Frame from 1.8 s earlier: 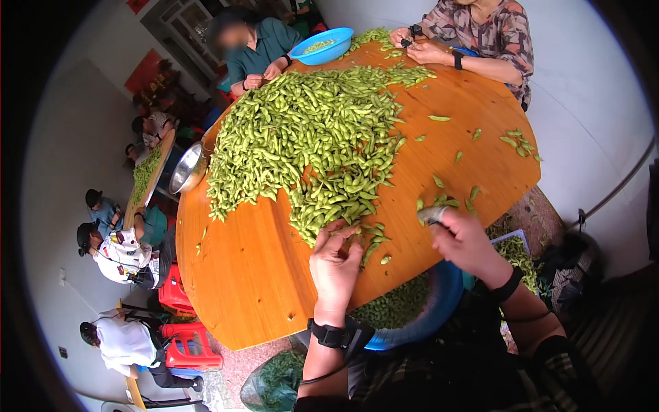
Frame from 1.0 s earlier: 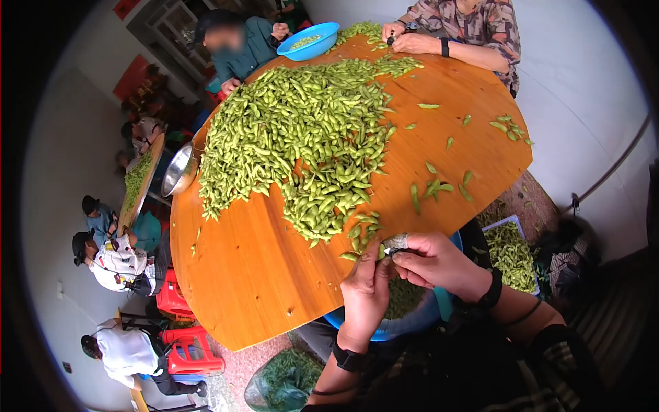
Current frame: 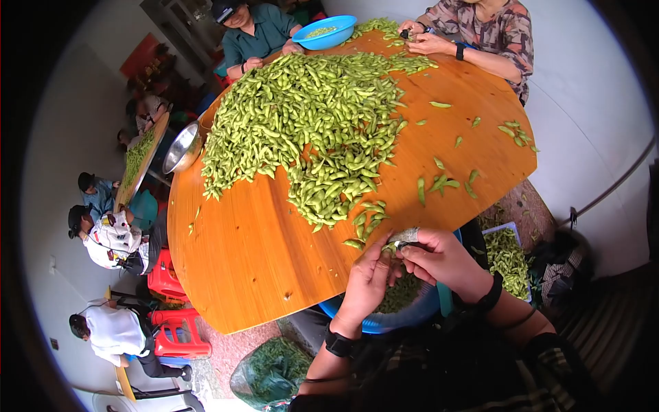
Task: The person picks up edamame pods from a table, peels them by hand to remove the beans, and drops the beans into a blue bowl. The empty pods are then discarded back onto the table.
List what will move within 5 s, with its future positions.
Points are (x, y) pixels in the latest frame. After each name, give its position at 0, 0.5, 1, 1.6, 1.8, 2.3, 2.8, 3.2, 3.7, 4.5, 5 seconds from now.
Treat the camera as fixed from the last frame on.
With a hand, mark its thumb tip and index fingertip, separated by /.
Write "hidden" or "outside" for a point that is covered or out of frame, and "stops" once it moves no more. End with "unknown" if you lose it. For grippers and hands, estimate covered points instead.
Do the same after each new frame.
small cutter with teal handle: (414, 246) (415, 251) (418, 238) (428, 246) (429, 247) (422, 254) (465, 183) (456, 205) (421, 253) (418, 261) (414, 269)
green edamame pod: (390, 248) (389, 252) (394, 239) (405, 244) (407, 249) (397, 258) (448, 172) hidden hidden hidden hidden
green edamame pod: hidden hidden hidden hidden hidden hidden hidden (362, 214) (399, 245) (395, 263) (389, 269)
left hand: (387, 253)/(393, 237) (381, 251)/(393, 242) (392, 254)/(392, 242) (400, 259)/(396, 237) (402, 259)/(401, 241) (391, 257)/(397, 242) (391, 294)/(389, 289) (373, 229)/(369, 226) (394, 258)/(392, 232) (382, 264)/(392, 250) (380, 271)/(390, 260)
right hand: (405, 252)/(398, 255) (406, 255)/(395, 253) (412, 239)/(404, 245) (419, 253)/(417, 257) (421, 254)/(420, 260) (413, 260)/(409, 263) (459, 183)/(453, 188) (450, 208)/(438, 200) (411, 258)/(416, 270) (411, 269)/(406, 274) (404, 274)/(394, 272)

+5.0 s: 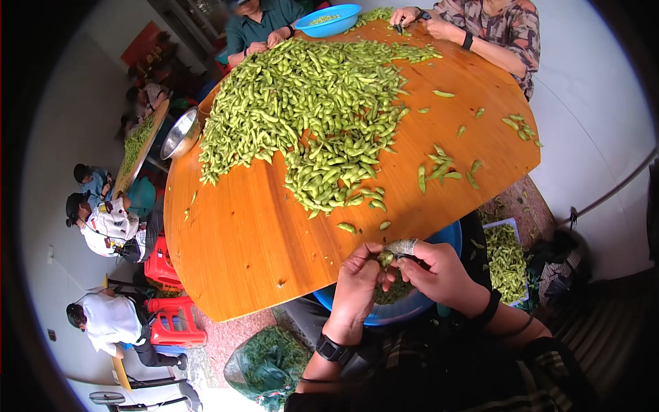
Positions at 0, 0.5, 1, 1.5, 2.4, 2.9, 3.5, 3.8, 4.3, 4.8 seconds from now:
small cutter with teal handle: (412, 260) (407, 261) (401, 270) (442, 204) (416, 216) (404, 240) (391, 241) (389, 235) (404, 222) (453, 178)
green edamame pod: (386, 259) (381, 259) (376, 264) (422, 198) hidden hidden hidden hidden hidden hidden
green edamame pod: (346, 228) (346, 228) (346, 228) (346, 228) (385, 218) (377, 236) (372, 239) (367, 234) (381, 221) (435, 168)
left hand: (377, 261)/(387, 249) (383, 259)/(386, 251) (373, 263)/(378, 247) (375, 287)/(385, 274) (388, 222)/(388, 213) (374, 243)/(372, 226) (367, 246)/(369, 233) (362, 235)/(367, 222) (363, 242)/(369, 231) (387, 235)/(385, 231)
right hand: (401, 265)/(391, 262) (397, 266)/(386, 254) (389, 271)/(382, 262) (435, 201)/(425, 192) (409, 220)/(408, 228) (394, 244)/(396, 254) (382, 246)/(383, 255) (379, 238)/(378, 246) (394, 225)/(386, 220) (445, 177)/(439, 179)

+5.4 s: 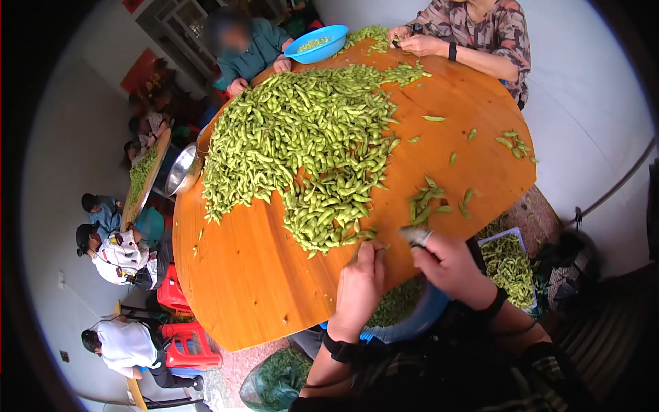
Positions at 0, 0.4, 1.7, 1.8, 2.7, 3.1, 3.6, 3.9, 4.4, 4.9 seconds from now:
small cutter with teal handle: (422, 247) (409, 275) (402, 279) (400, 279) (393, 279) (392, 282) (448, 208) (448, 209) (405, 265) (406, 272)
green edamame pod: (378, 245) (384, 264) (381, 278) (380, 280) (372, 283) (369, 282) (430, 200) hidden hidden hidden
green edamame pod: hidden hidden hidden hidden hidden hidden hidden (356, 225) (383, 260) (386, 271)
left hand: (375, 254)/(378, 241) (383, 267)/(380, 255) (381, 284)/(380, 276) (378, 287)/(380, 277) (367, 283)/(369, 273) (367, 281)/(368, 271) (359, 261)/(356, 253) (365, 240)/(363, 233) (379, 270)/(379, 251) (383, 277)/(381, 256)
right hand: (419, 249)/(408, 234) (400, 276)/(395, 279) (391, 287)/(391, 291) (391, 286)/(391, 290) (386, 285)/(382, 284) (381, 286)/(372, 281) (441, 210)/(443, 220) (442, 212)/(439, 214) (396, 266)/(397, 276) (395, 277)/(397, 284)

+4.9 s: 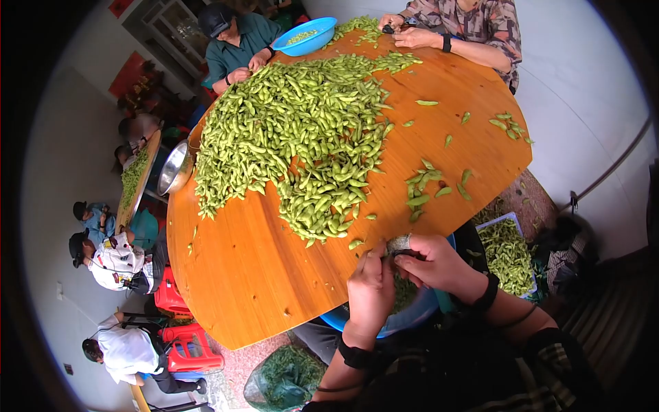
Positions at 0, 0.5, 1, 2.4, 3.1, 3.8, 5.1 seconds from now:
small cutter with teal handle: (409, 254) (411, 258) (404, 257) (424, 208) (406, 249) (395, 267) (383, 267)
green edamame pod: (356, 244) (356, 244) (356, 244) (360, 220) (385, 248) (379, 258) (363, 263)
left hand: (385, 262)/(381, 240) (389, 263)/(385, 247) (381, 264)/(386, 251) (363, 219)/(360, 214) (380, 258)/(379, 240) (368, 261)/(371, 250) (366, 269)/(362, 258)
right hand: (398, 260)/(400, 267) (402, 265)/(399, 271) (396, 264)/(389, 263) (419, 212)/(406, 209) (395, 254)/(397, 263) (385, 269)/(379, 266) (374, 273)/(366, 270)

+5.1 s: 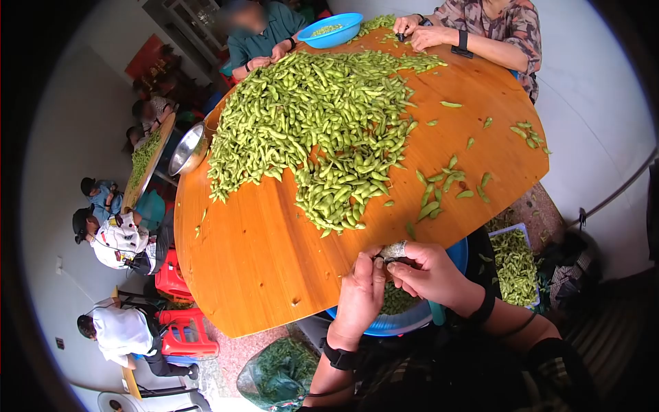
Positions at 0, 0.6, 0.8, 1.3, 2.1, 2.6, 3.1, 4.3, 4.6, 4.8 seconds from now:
small cutter with teal handle: (402, 262) (453, 188) (451, 208) (430, 261) (427, 264) (424, 269) (418, 268) (452, 209) (415, 224) (416, 235)
green edamame pod: (379, 257) (439, 186) hidden hidden hidden hidden hidden hidden hidden hidden
green edamame pod: hidden hidden hidden hidden hidden hidden hidden hidden (387, 214) (390, 230)
left hand: (383, 264)/(380, 251) (395, 275)/(393, 262) (399, 264)/(394, 254) (403, 264)/(403, 247) (404, 270)/(403, 251) (398, 269)/(399, 258) (396, 268)/(397, 264) (360, 198)/(357, 194) (384, 223)/(380, 215) (392, 239)/(388, 224)
right hand: (392, 268)/(383, 264) (448, 188)/(444, 195) (445, 210)/(436, 209) (421, 266)/(421, 275) (417, 270)/(410, 266) (413, 278)/(410, 274) (404, 276)/(412, 269) (447, 215)/(447, 218) (407, 228)/(406, 236) (408, 242)/(407, 251)

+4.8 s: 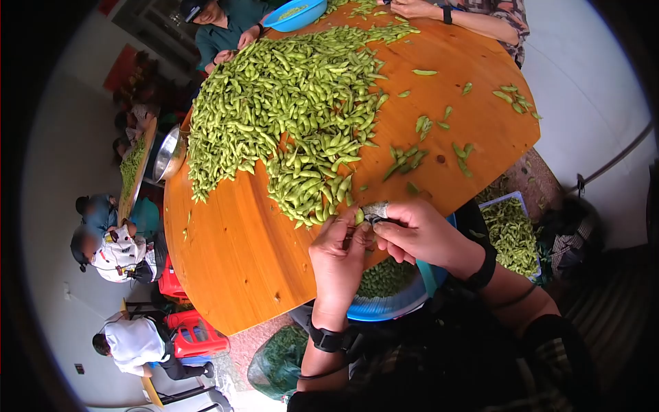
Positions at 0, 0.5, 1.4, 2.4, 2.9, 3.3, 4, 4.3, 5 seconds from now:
small cutter with teal handle: (387, 221) (390, 234) (369, 241) (365, 239) (370, 233) (370, 235) (381, 228) (377, 229) (388, 239)
green edamame pod: (359, 217) (368, 235) (347, 234) (344, 238) (348, 235) (350, 236) (358, 230) (358, 229) (365, 232)
left hand: (363, 226)/(358, 210) (370, 244)/(371, 235) (338, 234)/(352, 222) (335, 235)/(347, 226) (335, 231)/(349, 218) (338, 233)/(350, 222) (336, 233)/(348, 224) (347, 235)/(354, 224) (358, 252)/(360, 239)
right hand: (379, 229)/(379, 239) (383, 243)/(380, 246) (361, 243)/(357, 239) (357, 249)/(350, 241) (361, 241)/(353, 235) (362, 243)/(354, 236) (372, 238)/(363, 227) (362, 238)/(364, 235) (374, 242)/(389, 236)

